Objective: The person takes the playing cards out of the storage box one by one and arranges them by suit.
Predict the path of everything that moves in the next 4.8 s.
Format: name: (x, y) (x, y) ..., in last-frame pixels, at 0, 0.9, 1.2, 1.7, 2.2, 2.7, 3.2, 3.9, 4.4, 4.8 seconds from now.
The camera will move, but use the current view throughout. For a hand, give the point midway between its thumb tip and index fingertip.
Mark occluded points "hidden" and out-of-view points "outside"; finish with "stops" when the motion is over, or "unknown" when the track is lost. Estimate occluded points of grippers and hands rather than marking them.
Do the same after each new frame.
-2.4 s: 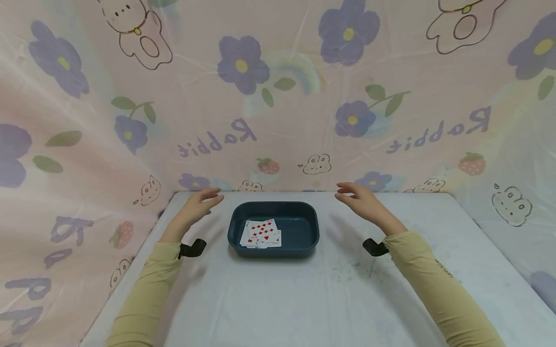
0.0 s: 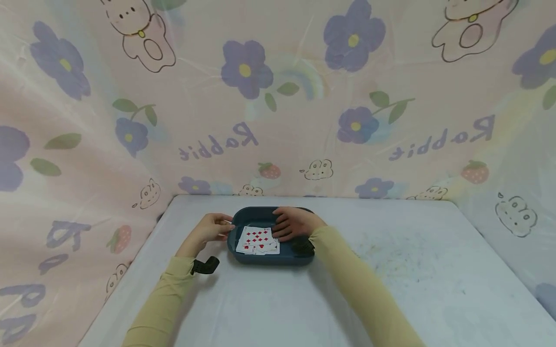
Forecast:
ten of diamonds card: (258, 237) (252, 238) (252, 238) (261, 224) (291, 198) (326, 197) (332, 213) stops
right hand: (277, 217) (264, 231) (265, 233) (276, 221) (306, 204) (341, 205) (344, 220) (345, 219) (336, 203) (318, 192)

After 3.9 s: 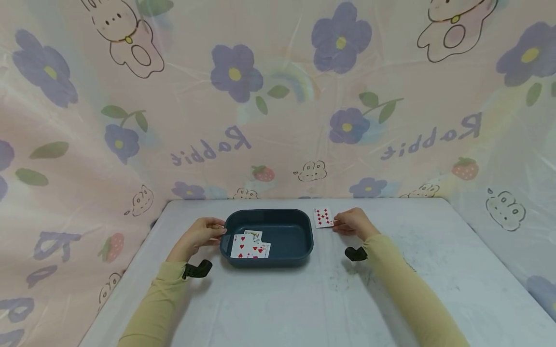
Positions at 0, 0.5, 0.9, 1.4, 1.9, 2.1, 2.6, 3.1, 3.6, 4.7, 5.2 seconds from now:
right hand: (339, 219) (330, 204) (311, 193) (284, 196) (271, 209) (267, 213) (263, 221) (258, 229) (258, 233) (280, 230) (287, 221)

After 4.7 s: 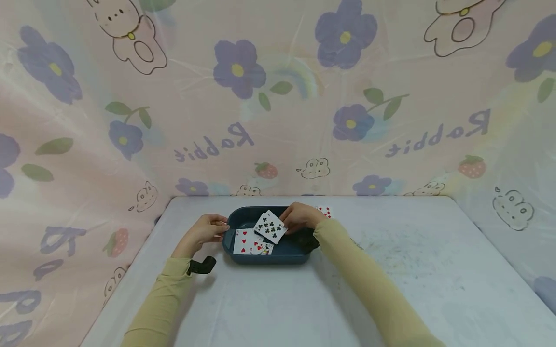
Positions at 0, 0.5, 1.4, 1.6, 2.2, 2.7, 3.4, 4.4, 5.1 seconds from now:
seven of hearts card: (275, 223) (279, 215) (335, 205) (344, 208) (349, 215) stops
right hand: (283, 227) (290, 218) (348, 209) (355, 212) (362, 216) (364, 215) (363, 219) (352, 201) (277, 202)

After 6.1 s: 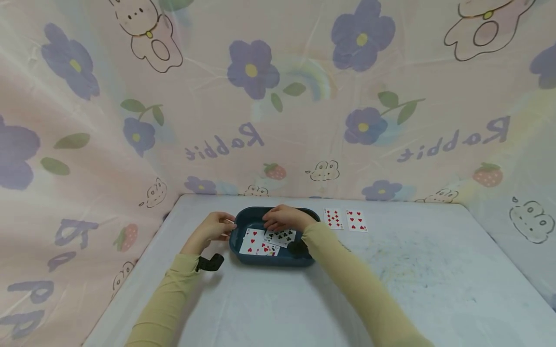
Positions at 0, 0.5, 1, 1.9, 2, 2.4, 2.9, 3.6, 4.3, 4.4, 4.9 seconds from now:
three of hearts card: (252, 241) (252, 244) (255, 244) (269, 233) (272, 231) (277, 218) (295, 213) (329, 215) (363, 228) (365, 231) (369, 246)
right hand: (265, 220) (262, 227) (264, 234) (279, 223) (281, 220) (290, 211) (309, 209) (346, 221) (375, 241) (377, 244) (384, 255)

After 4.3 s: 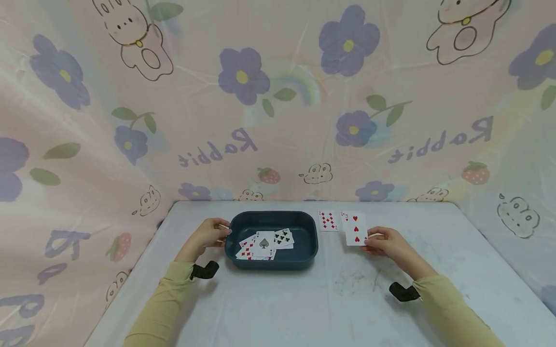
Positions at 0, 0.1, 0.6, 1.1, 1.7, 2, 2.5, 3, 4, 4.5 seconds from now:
three of hearts card: (356, 229) (359, 232) (363, 247) (361, 249) stops
right hand: (368, 241) (371, 244) (378, 255) (376, 257) (375, 257) (376, 259) (379, 255) (367, 255) (362, 254) (352, 237)

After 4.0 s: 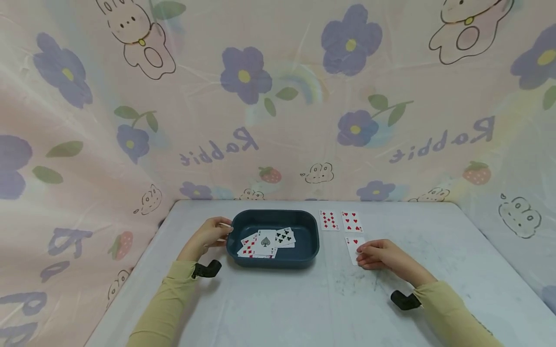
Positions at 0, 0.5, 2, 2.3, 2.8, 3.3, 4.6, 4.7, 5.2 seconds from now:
ace of spades card: (266, 242) (266, 242) (266, 242) (265, 245) (265, 249) (267, 241) (336, 201) (341, 203) (367, 210)
right hand: (364, 253) (353, 237) (270, 223) (267, 227) (266, 231) (273, 231) (351, 215) (356, 217) (381, 223)

